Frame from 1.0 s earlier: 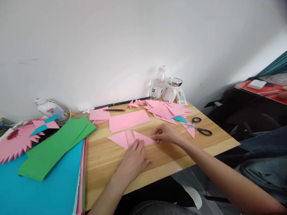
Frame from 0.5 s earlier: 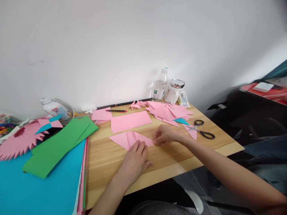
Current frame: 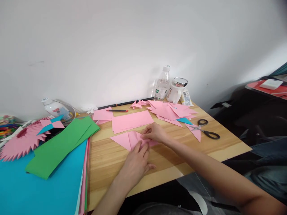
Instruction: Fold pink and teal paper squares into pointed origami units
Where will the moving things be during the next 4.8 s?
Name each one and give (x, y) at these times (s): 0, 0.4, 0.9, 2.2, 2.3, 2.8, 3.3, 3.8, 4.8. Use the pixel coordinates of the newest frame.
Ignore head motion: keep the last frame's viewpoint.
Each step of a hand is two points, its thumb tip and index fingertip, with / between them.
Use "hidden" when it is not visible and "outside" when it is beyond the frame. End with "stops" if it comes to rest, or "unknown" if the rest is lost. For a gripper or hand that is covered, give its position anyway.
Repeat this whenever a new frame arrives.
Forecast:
pink folded paper unit: (133, 140) (133, 139) (133, 141) (176, 111) stops
pink paper sheet: (132, 121) (132, 121) (132, 121) (132, 121) (132, 121) (132, 123) (132, 125) (133, 132) (136, 135)
left hand: (167, 167)/(161, 147) (167, 167)/(162, 148) (168, 166)/(163, 148) (130, 131)/(130, 121) (129, 131)/(130, 123) (129, 131)/(132, 130) (129, 121)/(128, 117) (128, 126)/(127, 126) (122, 124)/(126, 126)
right hand: (155, 137)/(155, 136) (147, 131)/(148, 130) (154, 134)/(155, 134) (197, 110)/(197, 106) (186, 113)/(184, 111) (160, 125)/(156, 125) (162, 122)/(162, 123) (165, 120)/(168, 122) (164, 122)/(164, 119)

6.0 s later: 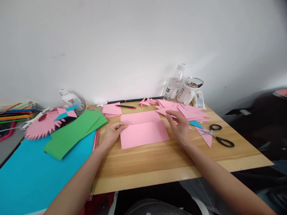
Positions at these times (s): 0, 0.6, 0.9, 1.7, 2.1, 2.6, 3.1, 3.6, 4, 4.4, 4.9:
pink paper sheet: (144, 134) (151, 135) (154, 140) (152, 138) (154, 145) (155, 144) stops
left hand: (141, 126)/(140, 127) (146, 129)/(144, 136) (141, 131)/(141, 135) (145, 150)/(152, 143) (151, 157)/(154, 147) (150, 156)/(152, 145) (151, 156)/(152, 146) stops
right hand: (179, 115)/(178, 113) (146, 147)/(147, 148) (153, 138)/(155, 137) (160, 139)/(156, 141) (160, 141)/(152, 138) (160, 141)/(156, 142) (161, 139)/(156, 141) (162, 140)/(157, 143) (163, 140)/(157, 142) stops

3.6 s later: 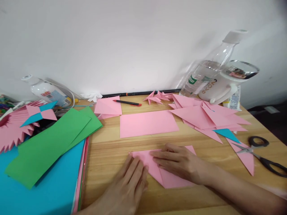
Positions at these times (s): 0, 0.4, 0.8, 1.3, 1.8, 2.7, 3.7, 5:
pink paper sheet: (166, 171) (166, 170) (166, 170) (167, 170) (167, 170) (166, 171) (166, 176) (158, 164)
left hand: (158, 185)/(161, 168) (159, 185)/(160, 167) (158, 187)/(160, 167) (160, 185)/(160, 167) (159, 185)/(161, 167) (159, 186)/(161, 167) (158, 186)/(156, 160) (161, 191)/(162, 174)
right hand: (177, 165)/(168, 167) (178, 165)/(169, 167) (176, 163)/(169, 165) (177, 163)/(169, 164) (178, 163)/(169, 164) (176, 166)/(171, 167) (174, 167)/(169, 166) (209, 169)/(203, 165)

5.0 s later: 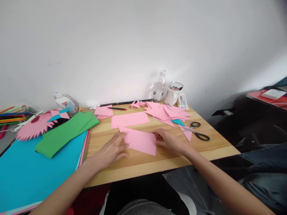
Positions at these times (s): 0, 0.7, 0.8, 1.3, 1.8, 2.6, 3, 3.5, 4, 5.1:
left hand: (139, 155)/(141, 148) (145, 151)/(144, 148) (145, 149)/(144, 147) (144, 137)/(149, 131) (147, 137)/(148, 133) (150, 140)/(152, 137) (150, 139)/(152, 138) (151, 141)/(154, 138) stops
right hand: (170, 142)/(167, 140) (167, 134)/(161, 134) (165, 132)/(160, 133) (160, 141)/(151, 139) (160, 146)/(151, 141) (163, 142)/(156, 141) (162, 143)/(156, 142) (161, 143)/(156, 143) (162, 143)/(156, 143) (162, 140)/(158, 140)

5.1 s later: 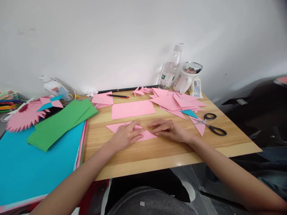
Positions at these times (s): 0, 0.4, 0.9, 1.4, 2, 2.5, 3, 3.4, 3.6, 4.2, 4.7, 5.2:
pink paper sheet: (136, 132) (136, 132) (136, 132) (136, 132) (136, 132) (135, 131) (131, 129) stops
left hand: (155, 135)/(157, 130) (155, 135)/(157, 131) (155, 135)/(157, 131) (155, 135)/(157, 131) (155, 135)/(157, 131) (152, 135)/(158, 132) (153, 136)/(158, 133) (150, 135)/(157, 132) (149, 137)/(157, 134) (151, 139)/(156, 139) (151, 140)/(156, 140) (153, 140)/(157, 139)
right hand: (168, 134)/(163, 134) (167, 134)/(162, 135) (167, 134)/(162, 135) (167, 134)/(162, 135) (168, 134)/(162, 135) (169, 135)/(162, 137) (165, 134)/(162, 135) (170, 136)/(174, 141) (174, 136)/(176, 142) (157, 129)/(157, 131) (146, 121)/(147, 124) (153, 126)/(154, 124)

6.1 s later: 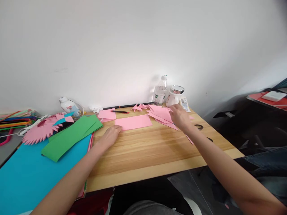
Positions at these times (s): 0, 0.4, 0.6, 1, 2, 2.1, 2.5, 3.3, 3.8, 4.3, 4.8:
pink paper sheet: (133, 122) (132, 122) (133, 123) (132, 123) (136, 126) (137, 126) (142, 126) (141, 136) (141, 145) (147, 158) (148, 139)
left hand: (132, 129)/(134, 133) (131, 129)/(132, 131) (131, 128)/(132, 128) (132, 130)/(133, 130) (123, 130)/(116, 118) (121, 126)/(115, 117) (128, 126)/(128, 123) (134, 135)/(134, 128) (135, 138)/(136, 137) (140, 144)/(142, 141) (143, 150)/(146, 144)
right hand: (183, 111)/(179, 108) (166, 126)/(160, 120) (164, 126)/(160, 120) (160, 126)/(157, 126) (164, 123)/(169, 125) (165, 122)/(172, 125) (166, 123)/(171, 126) (168, 131)/(166, 124) (150, 133)/(142, 129) (146, 137)/(143, 140) (151, 138)/(148, 140)

